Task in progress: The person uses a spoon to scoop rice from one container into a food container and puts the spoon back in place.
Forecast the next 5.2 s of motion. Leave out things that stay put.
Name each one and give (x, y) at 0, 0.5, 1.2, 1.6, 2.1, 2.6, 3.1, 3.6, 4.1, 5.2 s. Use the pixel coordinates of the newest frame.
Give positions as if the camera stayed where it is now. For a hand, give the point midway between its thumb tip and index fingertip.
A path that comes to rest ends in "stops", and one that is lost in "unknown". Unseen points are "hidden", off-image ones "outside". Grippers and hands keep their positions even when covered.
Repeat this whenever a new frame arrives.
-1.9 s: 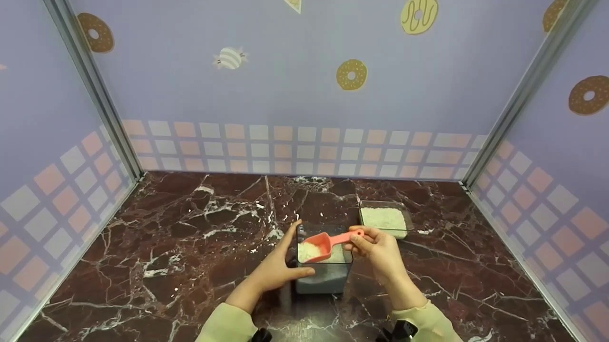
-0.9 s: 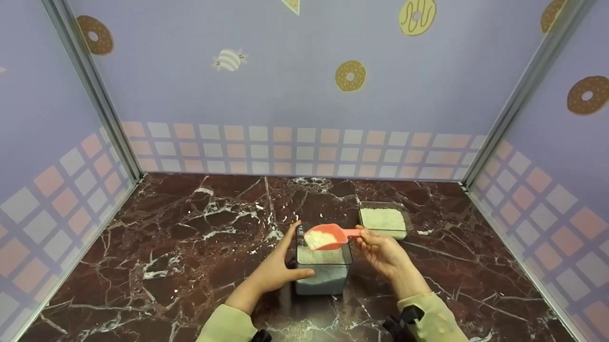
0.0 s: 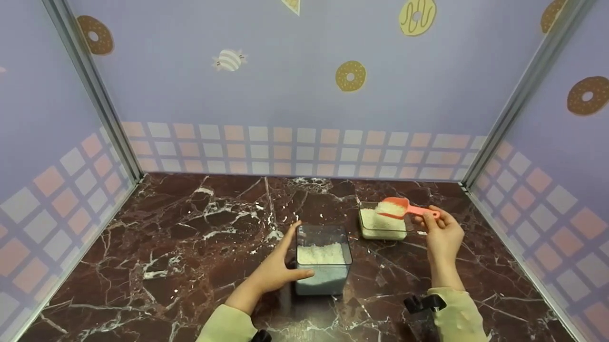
red plastic scoop: (405, 209) (406, 208) (403, 198) (382, 202) (344, 236) (330, 249) (323, 253) (322, 249) (327, 244) (336, 235)
right hand: (422, 204) (414, 203) (426, 201) (408, 201) (359, 225) (334, 241) (329, 244) (337, 236) (347, 229) (357, 226)

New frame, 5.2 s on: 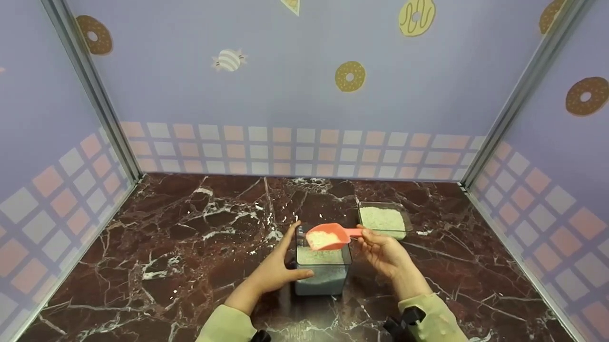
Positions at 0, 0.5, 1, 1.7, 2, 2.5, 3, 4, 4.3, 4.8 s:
red plastic scoop: (336, 236) (387, 208) (418, 210) (418, 202) (402, 198) (363, 217) (340, 243) (322, 253) (322, 249) (325, 246)
right hand: (357, 226) (409, 206) (433, 204) (434, 200) (428, 201) (387, 207) (347, 235) (327, 242) (331, 239) (340, 232)

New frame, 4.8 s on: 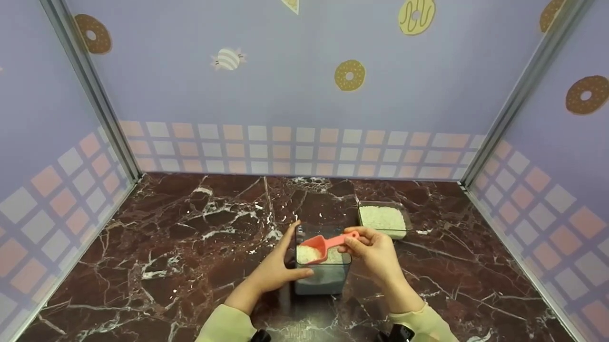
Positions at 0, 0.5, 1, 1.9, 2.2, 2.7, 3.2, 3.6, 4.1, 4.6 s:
red plastic scoop: (324, 245) (329, 243) (333, 237) (403, 208) (404, 208) (406, 198) (372, 205) (344, 230) (332, 249) (320, 253)
right hand: (340, 231) (348, 228) (354, 227) (418, 204) (412, 203) (422, 198) (398, 201) (364, 219) (332, 243) (322, 248)

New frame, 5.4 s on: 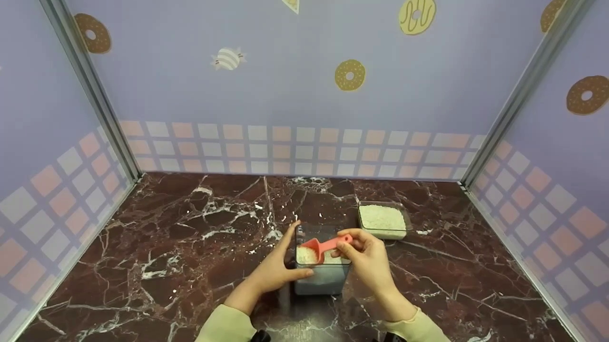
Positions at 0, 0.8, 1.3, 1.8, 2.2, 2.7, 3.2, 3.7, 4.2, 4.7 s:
red plastic scoop: (322, 248) (330, 239) (334, 235) (388, 206) (412, 210) (414, 206) (398, 194) (344, 227) (322, 248) (322, 250)
right hand: (334, 235) (349, 225) (356, 224) (410, 204) (427, 204) (422, 201) (424, 199) (367, 215) (337, 233) (335, 239)

